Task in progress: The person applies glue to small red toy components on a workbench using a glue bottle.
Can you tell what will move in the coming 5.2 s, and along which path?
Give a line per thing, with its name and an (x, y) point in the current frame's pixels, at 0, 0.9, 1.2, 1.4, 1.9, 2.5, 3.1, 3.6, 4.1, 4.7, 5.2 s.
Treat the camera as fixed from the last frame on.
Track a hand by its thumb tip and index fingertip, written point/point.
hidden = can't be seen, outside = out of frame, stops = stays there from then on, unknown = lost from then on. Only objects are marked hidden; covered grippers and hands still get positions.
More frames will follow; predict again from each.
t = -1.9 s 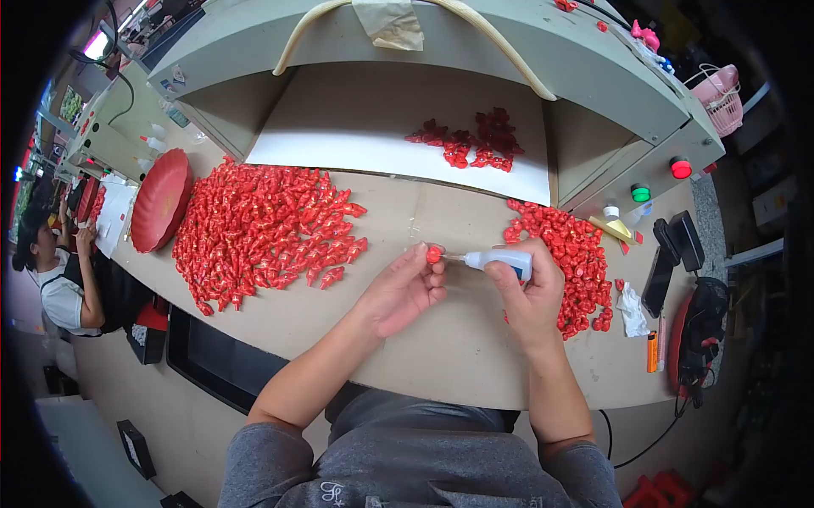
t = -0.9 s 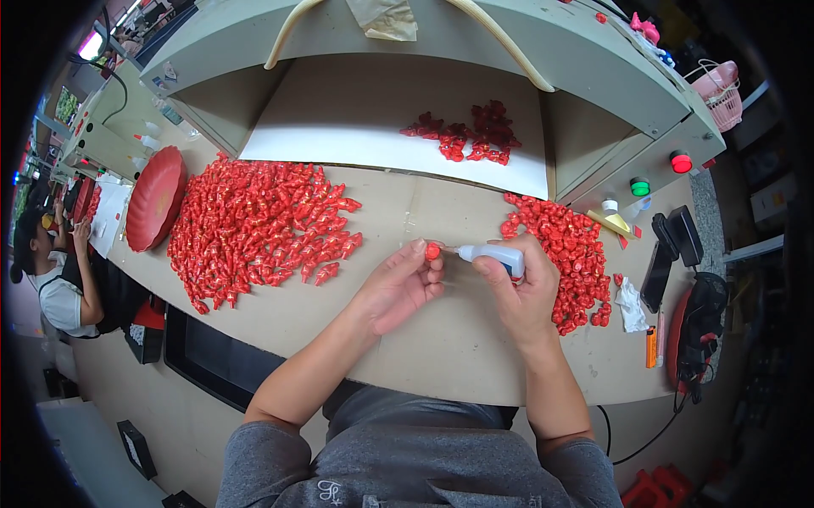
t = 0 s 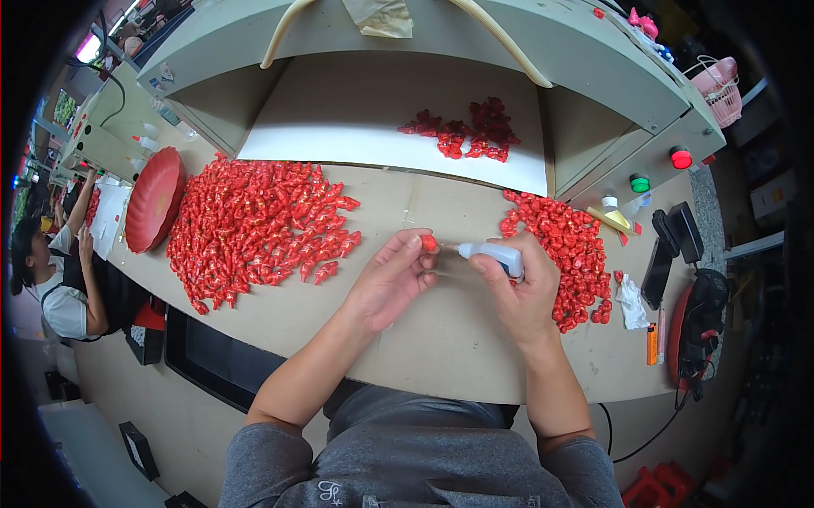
small white glue bottle: (492, 255) (549, 241) (513, 242) (520, 238) (500, 245) (513, 253) (503, 260) (497, 261) (495, 260) (496, 254) (510, 253)
red toy body piece: (429, 243) (400, 226) (396, 222) (421, 232) (441, 245) (451, 253) (449, 262) (444, 262) (443, 261) (444, 254) hidden
red toy head piece: hidden hidden hidden (488, 244) (455, 240) (469, 245) (459, 260) (455, 260) (454, 259) (456, 250) hidden
left hand: (414, 240)/(426, 235) (384, 221)/(404, 226) (379, 219)/(399, 223) (406, 232)/(426, 229) (426, 247)/(445, 241) (439, 258)/(446, 244) (440, 269)/(445, 256) (437, 271)/(441, 256) (435, 269)/(439, 255) (439, 264)/(439, 247) (299, 228)/(288, 212)
right hand: (470, 262)/(492, 252) (525, 239)/(537, 234) (510, 251)/(522, 242) (488, 244)/(490, 246) (469, 232)/(462, 229) (477, 247)/(474, 235) (464, 262)/(464, 257) (459, 261)/(461, 259) (458, 262)/(458, 259) (458, 252)/(459, 248) (492, 231)/(480, 232)

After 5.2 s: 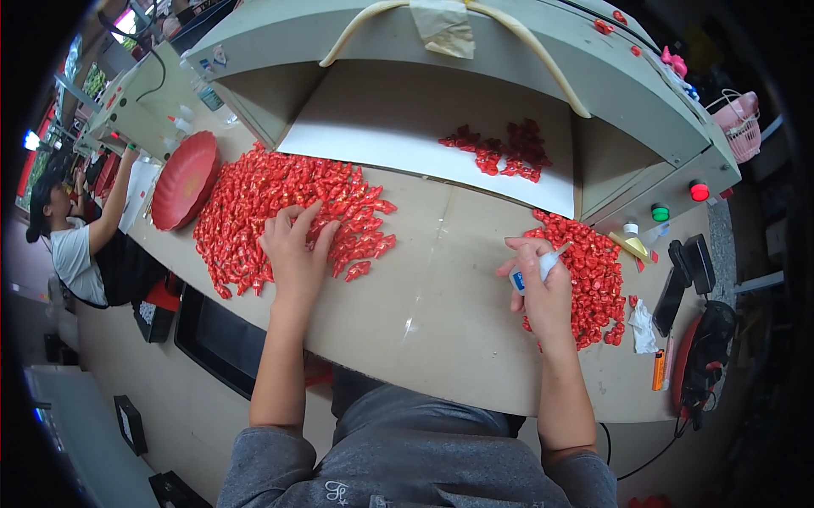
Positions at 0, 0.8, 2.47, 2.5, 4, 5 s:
red toy body piece: hidden (457, 239) (461, 258) (460, 258) (469, 261) (482, 278)
red toy head piece: hidden hidden hidden hidden (511, 262) (493, 277)
left hand: (336, 224)/(327, 207) (446, 236)/(466, 232) (447, 257)/(457, 249) (446, 257)/(457, 248) (455, 260)/(471, 255) (471, 283)/(477, 272)
right hand: (522, 247)/(510, 248) (551, 259)/(546, 253) (502, 273)/(521, 267) (502, 273)/(521, 266) (519, 258)/(511, 255) (497, 279)/(498, 277)

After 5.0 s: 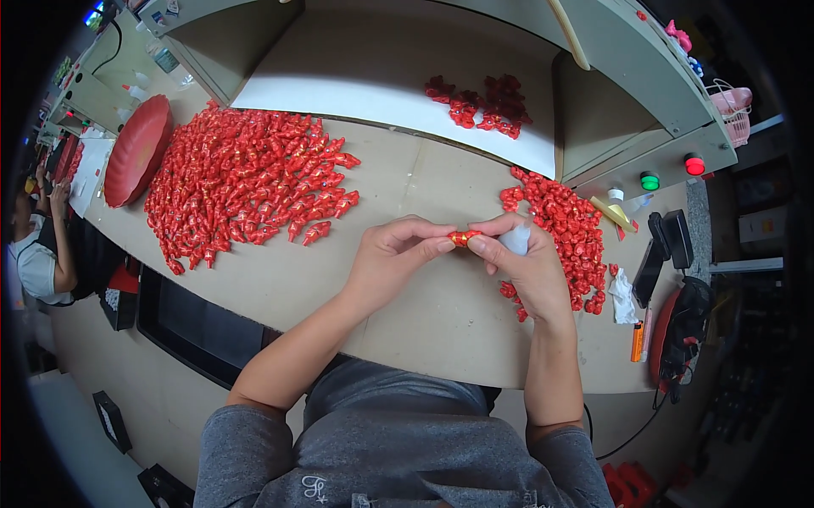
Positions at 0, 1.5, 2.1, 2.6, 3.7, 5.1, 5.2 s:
small white glue bottle: (515, 240) (505, 244) (524, 226) (533, 218) (509, 239) (511, 238) (518, 237)
red toy body piece: (457, 239) (440, 236) hidden hidden hidden hidden hidden
red toy body piece: hidden hidden hidden (429, 113) (439, 220) (441, 215) (442, 214)
left hand: (445, 244)/(451, 232) (445, 242)/(442, 223) (444, 128)/(442, 111) (427, 116)/(427, 110) (426, 215)/(443, 222) (427, 218)/(430, 207) (427, 217)/(433, 203)
right hand: (476, 239)/(475, 237) (468, 235)/(465, 226) (497, 222)/(516, 208) (510, 223)/(519, 214) (486, 244)/(509, 234) (487, 242)/(510, 234) (499, 238)/(520, 233)

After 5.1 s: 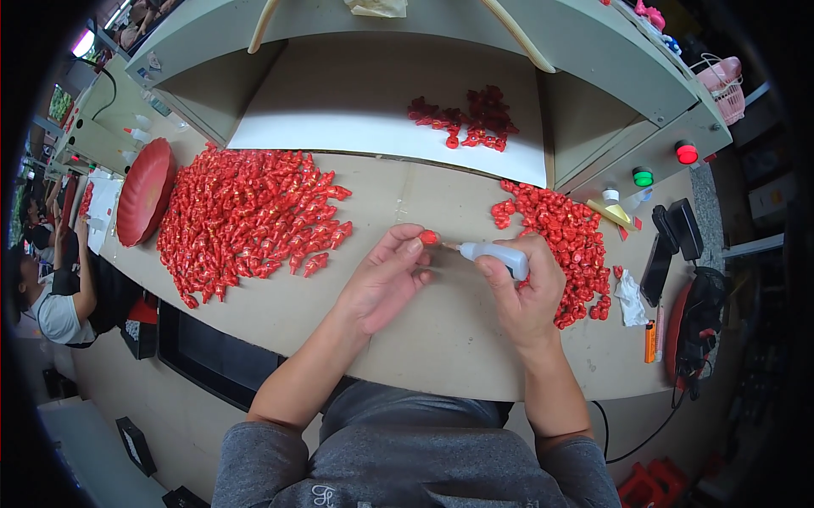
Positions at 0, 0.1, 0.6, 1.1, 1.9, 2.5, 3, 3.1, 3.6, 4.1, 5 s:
small white glue bottle: (496, 255) (503, 254) (521, 307) (502, 257) (507, 258) (503, 261) (500, 263) (499, 262) (527, 260) (519, 241) (509, 266)
red toy body piece: (429, 237) (430, 237) (389, 214) (438, 246) (451, 253) (448, 260) (445, 257) (444, 256) (373, 215) (358, 206) (358, 206)
red toy head piece: hidden hidden (503, 303) (461, 243) (463, 252) (461, 258) (458, 256) (457, 253) (379, 218) (367, 213) (367, 213)
left hand: (414, 242)/(418, 231) (415, 241)/(421, 227) (372, 216)/(390, 210) (420, 245)/(443, 239) (437, 260)/(445, 245) (437, 267)/(442, 253) (435, 264)/(440, 250) (433, 262)/(439, 249) (371, 216)/(365, 211) (407, 115)/(413, 103) (410, 243)/(430, 238)
right hand: (473, 262)/(496, 252) (483, 257)/(505, 250) (508, 313)/(514, 293) (470, 251)/(462, 233) (469, 253)/(469, 247) unknown

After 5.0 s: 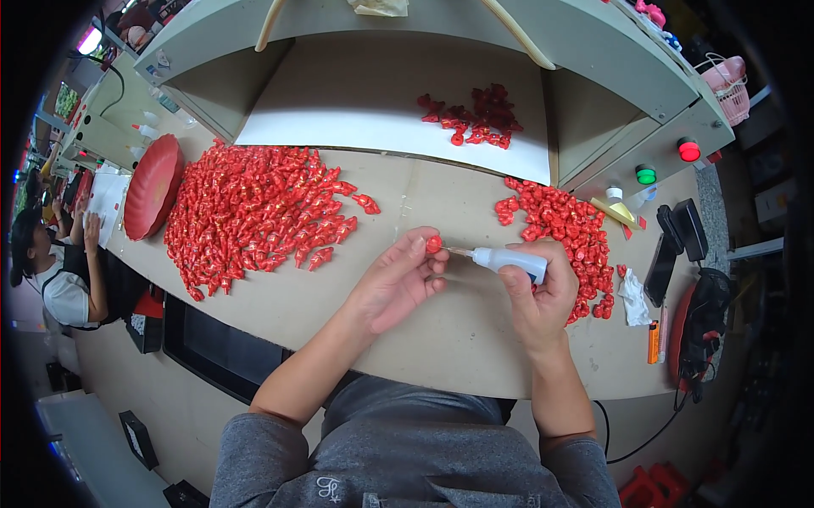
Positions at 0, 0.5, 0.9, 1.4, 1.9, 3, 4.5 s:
small white glue bottle: (511, 262) (500, 262) (500, 260) (502, 258) (528, 235) (501, 249) (505, 246)
red toy body piece: (434, 244) (437, 243) (437, 245) (438, 243) (424, 229) (420, 237) (441, 246)
left hand: (414, 238)/(434, 234) (421, 245)/(438, 240) (423, 245)/(439, 240) (421, 246)/(431, 233) (411, 237)/(419, 221) (411, 235)/(431, 227) (432, 254)/(438, 241)
right hand: (494, 270)/(515, 255) (476, 272)/(501, 254) (477, 270)/(501, 253) (478, 267)/(504, 251) (516, 240)/(528, 235) (464, 237)/(458, 225) (464, 248)/(464, 239)

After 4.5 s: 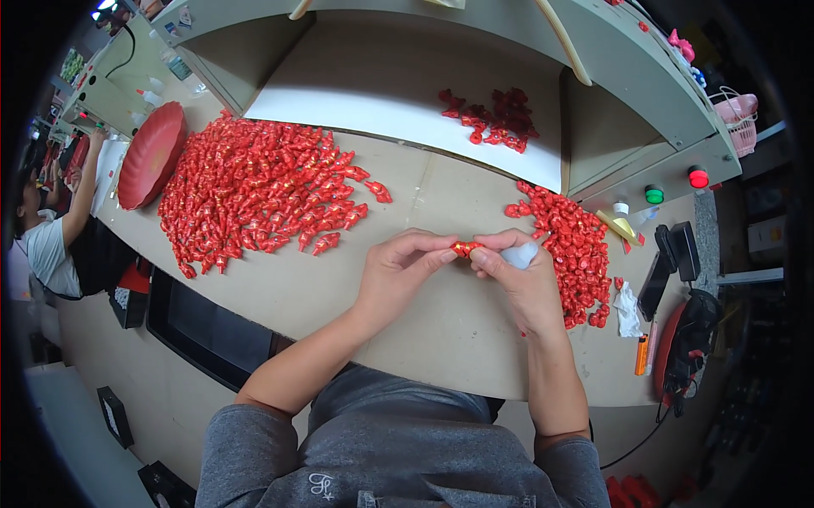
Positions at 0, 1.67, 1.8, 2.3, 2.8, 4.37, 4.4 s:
small white glue bottle: (519, 255) (512, 264) (521, 263) (531, 241) (545, 249) (518, 263) (518, 263)
red toy body piece: (460, 249) (456, 256) (412, 242) (375, 234) stops
red toy head piece: (473, 249) (469, 257) (422, 241) (391, 234) stops
red toy body piece: hidden hidden hidden hidden (460, 208) (455, 246) (455, 246)
left hand: (447, 256)/(453, 243) (460, 268)/(459, 247) (419, 254)/(416, 234) (467, 149)/(472, 139) (451, 208)/(470, 200) (438, 242)/(462, 238) (438, 242)/(462, 238)
right hand: (480, 253)/(479, 244) (479, 256)/(475, 248) (489, 244)/(482, 235) (506, 240)/(518, 235) (553, 248)/(541, 238) (500, 266)/(521, 255) (501, 266)/(521, 255)

